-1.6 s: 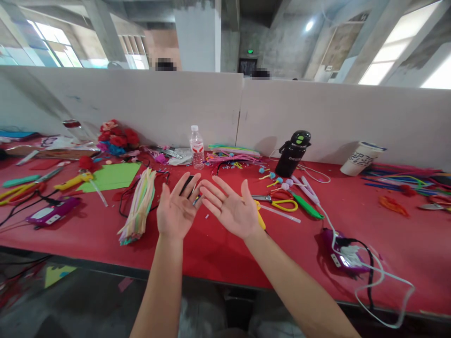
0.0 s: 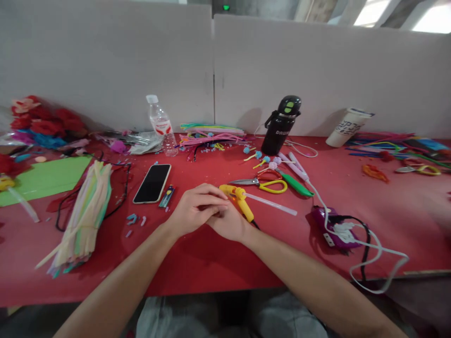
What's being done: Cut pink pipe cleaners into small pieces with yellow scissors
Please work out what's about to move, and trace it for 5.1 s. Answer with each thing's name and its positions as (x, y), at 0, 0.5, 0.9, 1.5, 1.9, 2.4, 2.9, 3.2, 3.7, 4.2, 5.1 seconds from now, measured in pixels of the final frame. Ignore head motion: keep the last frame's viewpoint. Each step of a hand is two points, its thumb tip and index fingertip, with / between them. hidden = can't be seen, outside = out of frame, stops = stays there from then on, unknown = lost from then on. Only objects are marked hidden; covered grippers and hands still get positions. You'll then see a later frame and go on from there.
left hand: (222, 209)/(228, 206) (197, 182)/(192, 189) (164, 174)/(160, 172) (168, 179)/(146, 175) (144, 166)/(136, 164) (145, 181)/(149, 176) (149, 186)/(142, 167) (153, 186)/(147, 169) (150, 187)/(143, 169) (148, 186)/(141, 168) (148, 187)/(145, 171)
right hand: (203, 213)/(195, 208) (200, 221)/(196, 220) (199, 226)/(196, 229) (195, 233)/(192, 235) (194, 239)/(191, 241) stops

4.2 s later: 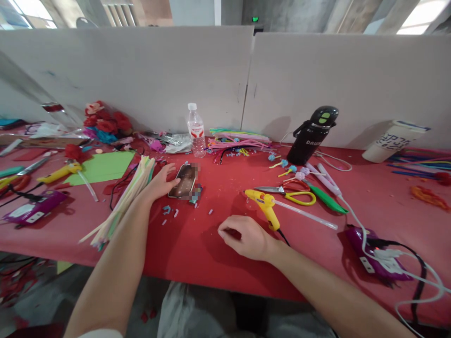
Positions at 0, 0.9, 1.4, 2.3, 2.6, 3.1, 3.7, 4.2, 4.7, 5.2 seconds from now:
left hand: (181, 180)/(176, 164) (182, 181)/(180, 167) (165, 162)/(168, 164) (172, 165)/(171, 166) (172, 171)/(171, 167) (182, 181)/(177, 168) (176, 173)/(178, 164) (178, 176)/(180, 169) stops
right hand: (224, 234)/(221, 236) (224, 233)/(221, 236) (218, 243)/(238, 246) (222, 235)/(237, 240) (223, 235)/(236, 240) (221, 236)/(235, 243) (221, 235)/(234, 241) (221, 234)/(233, 241) (220, 234)/(235, 240) (219, 234)/(231, 241)

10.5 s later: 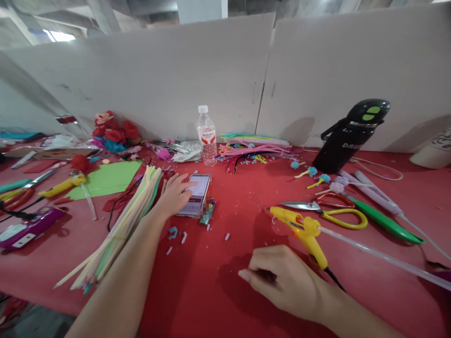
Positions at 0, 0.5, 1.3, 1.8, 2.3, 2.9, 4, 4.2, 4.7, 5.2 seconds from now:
yellow hot glue gun: (305, 227) (305, 227) (305, 227) (305, 227) (305, 227) (305, 227) (305, 227) (305, 227) (319, 239) (380, 238)
left hand: (187, 191)/(196, 184) (188, 191)/(196, 181) (191, 198)/(201, 193) (191, 201)/(201, 195) (182, 184)/(186, 176) (161, 191)/(158, 183) (152, 246)/(147, 232) (152, 258)/(147, 239) (172, 252)/(169, 231) (175, 251)/(173, 232)
right hand: (246, 276)/(264, 286) (245, 274)/(263, 286) (246, 274)/(262, 286) (246, 275)/(261, 287) (247, 279)/(265, 289) (259, 274)/(277, 283) (262, 288)/(281, 292) (263, 292)/(282, 297) (347, 291)/(366, 286) (414, 282)/(418, 271)

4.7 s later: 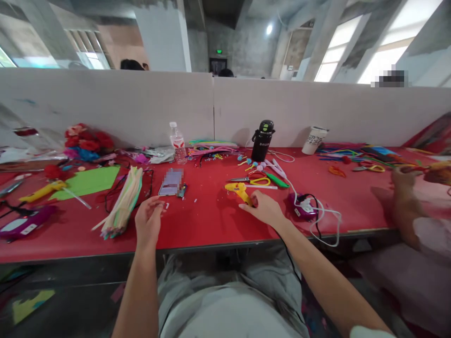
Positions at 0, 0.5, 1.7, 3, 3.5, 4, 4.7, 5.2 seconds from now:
yellow hot glue gun: (240, 191) (267, 187) stops
dark patterned lighter: (182, 192) (182, 192) (182, 192) (182, 192) (181, 199) (189, 195) (223, 179) (237, 179)
small pink pipe cleaner piece: (195, 199) (195, 199) (196, 202) hidden hidden hidden (197, 182) (223, 179)
left hand: (163, 205)/(159, 197) (164, 205)/(162, 198) (157, 214)/(158, 205) (157, 212)/(158, 209) (166, 215)/(169, 205) (157, 211)/(157, 205) (198, 184)/(198, 179) (220, 175)/(220, 175)
right hand: (244, 205)/(254, 203) (275, 200)/(278, 197) (200, 200)/(200, 197) (165, 202)/(162, 205) (188, 197)/(187, 195) (195, 195)/(193, 187) (218, 184)/(219, 184) (229, 180)/(229, 181)

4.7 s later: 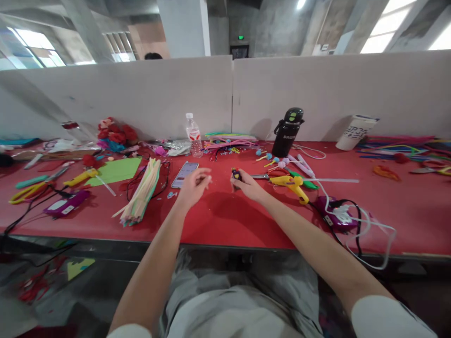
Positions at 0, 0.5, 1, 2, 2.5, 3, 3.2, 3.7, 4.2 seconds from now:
dark patterned lighter: (237, 175) (254, 176) (252, 179) (253, 179) (255, 175) (250, 182) stops
small pink pipe cleaner piece: (209, 177) (237, 174) (239, 175) (241, 177) (242, 175) (240, 171) stops
left hand: (209, 178)/(209, 173) (234, 169)/(234, 170) (239, 174)/(237, 174) (239, 174)/(240, 179) (240, 176)/(239, 180) (240, 172)/(239, 177) stops
right hand: (231, 180)/(233, 180) (243, 176)/(244, 177) (239, 180)/(242, 178) (244, 177)/(243, 181) (250, 170)/(247, 177) (251, 168)/(246, 182) stops

